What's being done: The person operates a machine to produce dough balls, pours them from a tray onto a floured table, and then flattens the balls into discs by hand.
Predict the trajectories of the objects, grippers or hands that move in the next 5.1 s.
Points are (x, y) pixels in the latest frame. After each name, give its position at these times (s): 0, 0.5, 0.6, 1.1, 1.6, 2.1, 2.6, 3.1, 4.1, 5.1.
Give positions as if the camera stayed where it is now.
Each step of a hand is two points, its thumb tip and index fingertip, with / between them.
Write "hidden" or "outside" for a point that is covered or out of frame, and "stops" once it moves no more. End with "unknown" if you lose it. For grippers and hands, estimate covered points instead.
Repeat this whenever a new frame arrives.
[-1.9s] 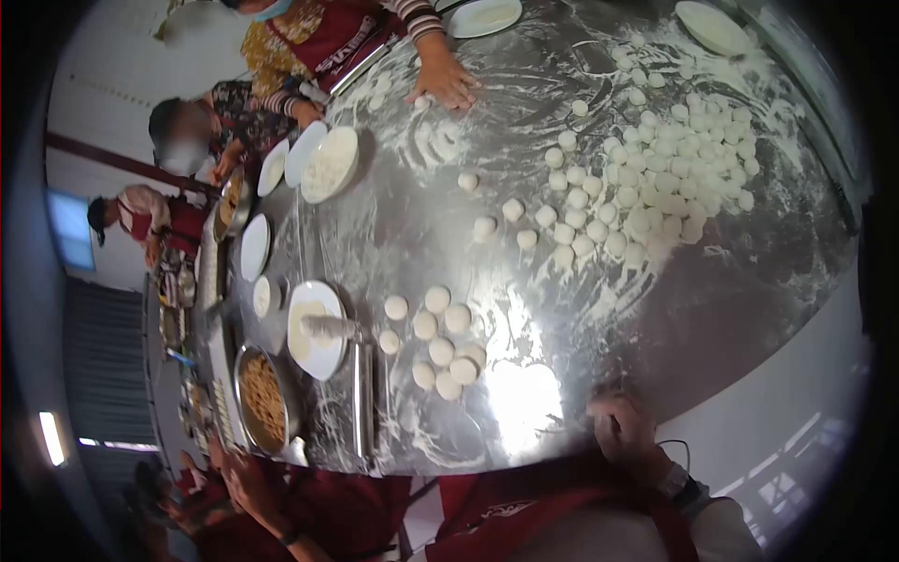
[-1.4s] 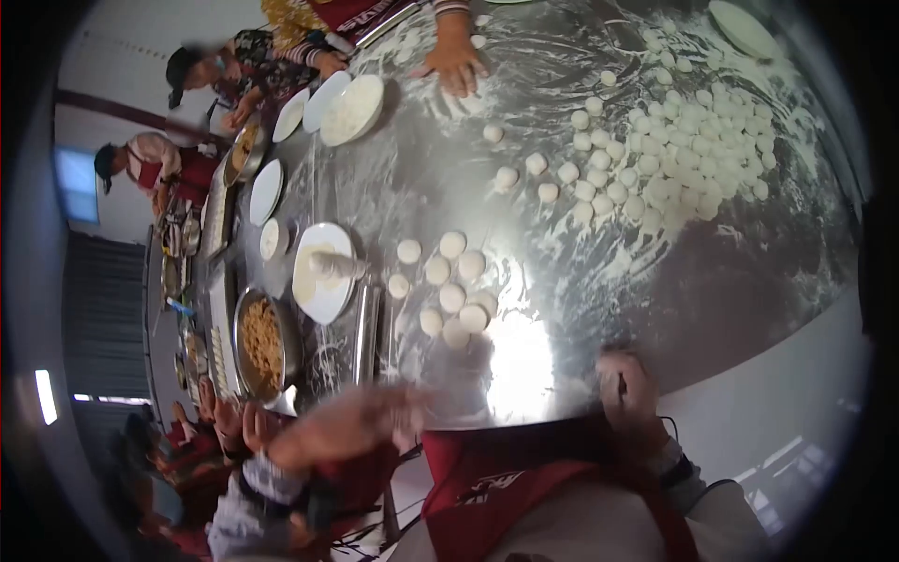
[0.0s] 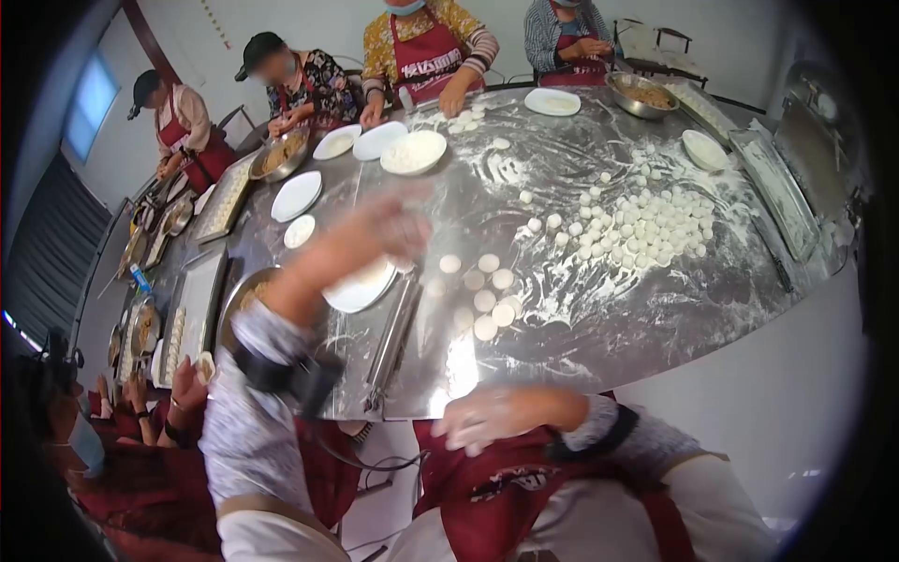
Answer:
bunch of flattened dough discs: (483, 296) (471, 266) (477, 223) (473, 195) stops
small dough piece: hidden hidden hidden hidden (528, 323) (506, 348) hidden hidden (424, 350) (424, 350)
small dough piece: hidden hidden hidden hidden (566, 329) (559, 335) (536, 342) (497, 348) (450, 354) (450, 354)
small dough piece: hidden hidden hidden hidden hidden (583, 298) (583, 298) (583, 298) hidden (566, 309)
left hand: (424, 237)/(430, 202) (485, 288)/(477, 240) (482, 250)/(463, 211) (513, 281)/(512, 246) (524, 333)/(530, 309) (510, 357)/(508, 338) (523, 315)/(516, 276) (477, 314)/(473, 280) (548, 321)/(542, 281) (548, 311)/(548, 280)
right hand: (464, 445)/(447, 434) (492, 280)/(496, 241) (500, 238)/(508, 199) (543, 253)/(534, 240) (552, 341)/(544, 315) (554, 345)/(555, 332) (540, 364)/(540, 338) (503, 363)/(501, 348) (554, 313)/(555, 293) (566, 314)/(567, 301)

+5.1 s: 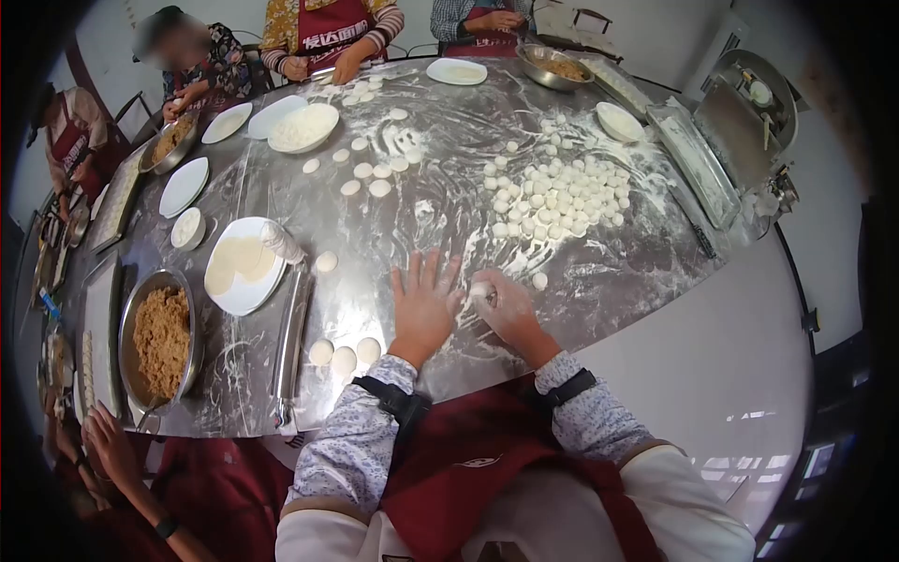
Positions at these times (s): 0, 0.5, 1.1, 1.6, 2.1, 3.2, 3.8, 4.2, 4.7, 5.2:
small dough piece: (480, 292) (469, 316) hidden hidden (418, 317) stops
small dough piece: (539, 281) (539, 281) (529, 297) (416, 321) stops
small dough piece: hidden hidden hidden hidden hidden (511, 310) (418, 326) stops
small dough piece: hidden hidden hidden hidden hidden (509, 275) (509, 278) (464, 309) (408, 345) (408, 345)
small dough piece: hidden hidden hidden hidden hidden hidden (528, 250) (528, 250) (503, 285) (432, 333)
left hand: (457, 293)/(454, 259) (424, 287)/(418, 254) (500, 295)/(502, 261) (463, 282)/(460, 238) (462, 298)/(456, 263) (486, 298)/(484, 260) (492, 301)/(487, 260) (480, 285)/(475, 242) (481, 301)/(480, 263) (523, 293)/(523, 260)
right hand: (478, 295)/(478, 280) (465, 311)/(461, 302) (522, 302)/(524, 286) (472, 334)/(473, 313) (506, 240)/(501, 216) (501, 326)/(503, 306) (508, 284)/(508, 269) (486, 320)/(486, 301) (505, 291)/(504, 280) (541, 310)/(543, 295)

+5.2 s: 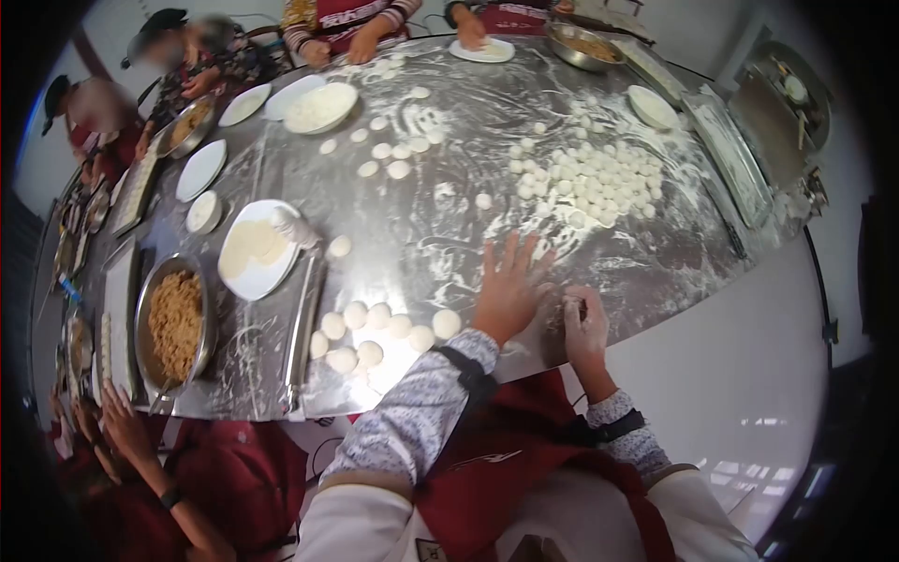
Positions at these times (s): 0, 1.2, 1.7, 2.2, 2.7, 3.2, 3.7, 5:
small dough piece: hidden hidden hidden (447, 296) (405, 332) hidden hidden (337, 361)
small dough piece: hidden hidden hidden hidden (508, 299) (506, 302) (399, 371) hidden
small dough piece: hidden hidden hidden hidden (469, 264) (469, 264) (469, 264) (432, 336)
left hand: (545, 286)/(547, 251) (444, 307)/(439, 262) (439, 298)/(439, 260) (450, 311)/(449, 277) (409, 338)/(407, 318) (435, 297)/(421, 251) (392, 312)/(385, 277) (410, 307)/(401, 269)
right hand: (563, 306)/(566, 290) (489, 203)/(490, 188) (493, 173)/(501, 148) (472, 295)/(460, 274) (507, 292)/(505, 269) (510, 298)/(510, 279) (427, 348)/(425, 329) (436, 329)/(436, 318)

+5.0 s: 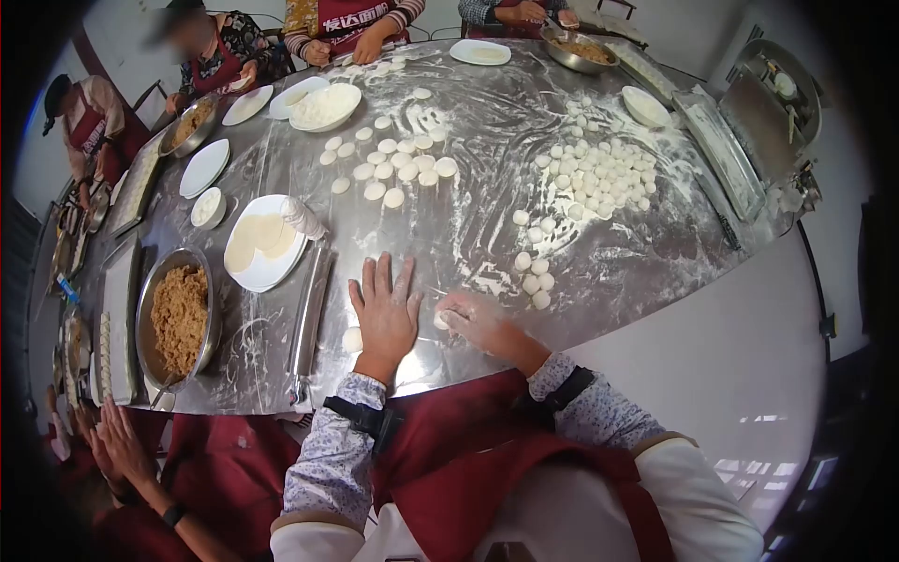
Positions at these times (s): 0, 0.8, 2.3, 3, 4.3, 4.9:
small dough piece: (442, 319) hidden (339, 324) stops
small dough piece: (541, 299) (516, 312) (364, 316) stops
small dough piece: hidden (530, 283) (536, 290) (390, 324) stops
small dough piece: hidden hidden (539, 265) (543, 261) (428, 329) (428, 329)
small dough piece: hidden hidden hidden hidden (493, 294) (418, 320)
left hand: (418, 295)/(409, 258) (470, 288)/(469, 251) (512, 287)/(515, 246) (527, 285)/(529, 242) (499, 262)/(496, 217) (480, 276)/(477, 237)
right hand: (444, 315)/(443, 305) (511, 318)/(518, 305) (532, 300)/(539, 287) (542, 271)/(545, 259) (506, 291)/(505, 282) (506, 291)/(512, 280)

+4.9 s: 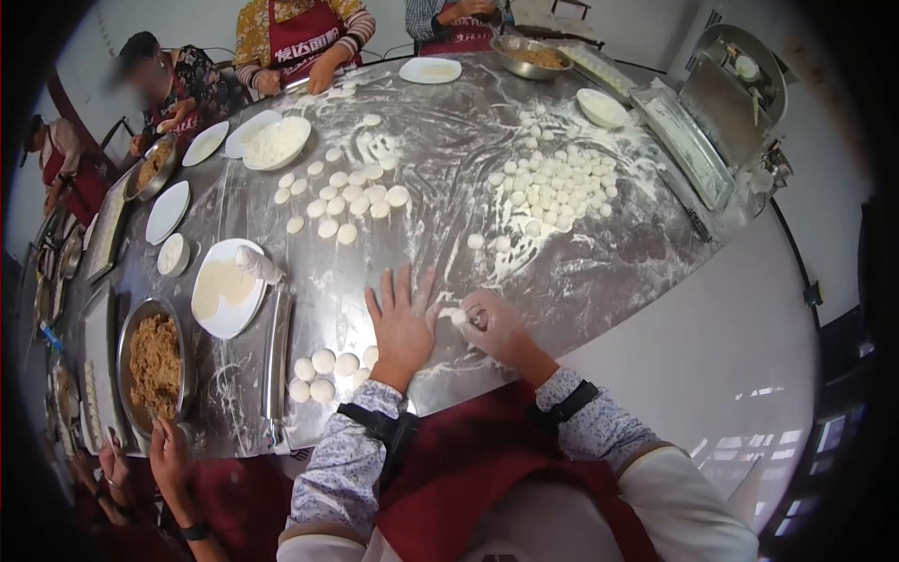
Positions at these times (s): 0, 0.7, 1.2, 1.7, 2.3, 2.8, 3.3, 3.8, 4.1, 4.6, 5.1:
small dough piece: (458, 318) (391, 337) (391, 337) (391, 337) (391, 337) (391, 337) (391, 337) hidden hidden hidden hidden
small dough piece: (501, 244) (491, 281) (391, 343) (391, 343) (391, 343) (391, 343) (391, 343) (391, 343) hidden hidden hidden
small dough piece: (475, 242) (475, 242) (475, 242) (471, 306) (410, 352) (410, 352) (410, 352) (410, 352) hidden hidden hidden
small dough piece: hidden hidden hidden hidden (532, 229) (486, 329) (422, 327) (422, 327) hidden hidden hidden
left hand: (438, 307)/(431, 268) (462, 311)/(455, 272) (514, 314)/(512, 275) (453, 316)/(445, 279) (523, 296)/(524, 259) (470, 300)/(467, 264) (530, 306)/(529, 269) (378, 411)/(329, 365) (388, 377)/(363, 335) (393, 335)/(382, 294) (392, 333)/(382, 297)
right hand: (464, 320)/(469, 308) (488, 289)/(491, 277) (512, 259)/(510, 246) (477, 307)/(481, 291) (536, 242)/(535, 224) (494, 327)/(493, 314) (550, 316)/(544, 307) (472, 390)/(448, 367) (430, 376)/(399, 359) (502, 237)/(503, 196) (513, 174)/(516, 157)

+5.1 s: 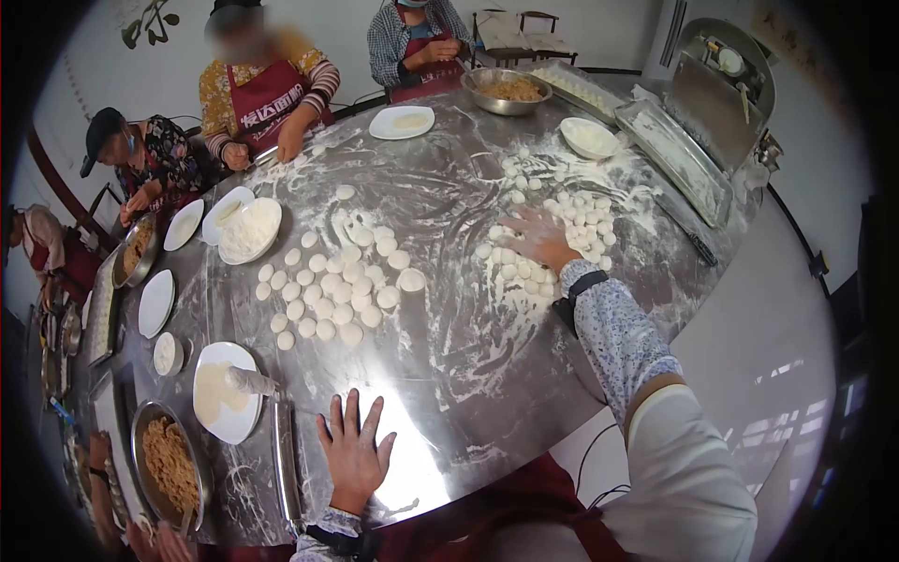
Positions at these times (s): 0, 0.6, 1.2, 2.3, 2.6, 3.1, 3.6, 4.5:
small dough piece: hidden hidden (460, 420) (392, 462) (374, 471) stops
small dough piece: hidden hidden hidden (437, 447) (428, 452) (424, 458) (402, 468) hidden
left hand: (393, 436)/(378, 402) (410, 428)/(389, 390) (457, 428)/(455, 410) (395, 419)/(371, 387) (343, 425)/(340, 404) (385, 445)/(359, 412) (356, 436)/(336, 406) (375, 440)/(356, 411)
right hand: (501, 242)/(503, 219) (445, 420)/(427, 394) (474, 409)/(460, 388) (442, 454)/(432, 440) (434, 460)/(423, 447) (432, 466)/(420, 451) (411, 469)/(403, 459) (410, 446)/(397, 434)

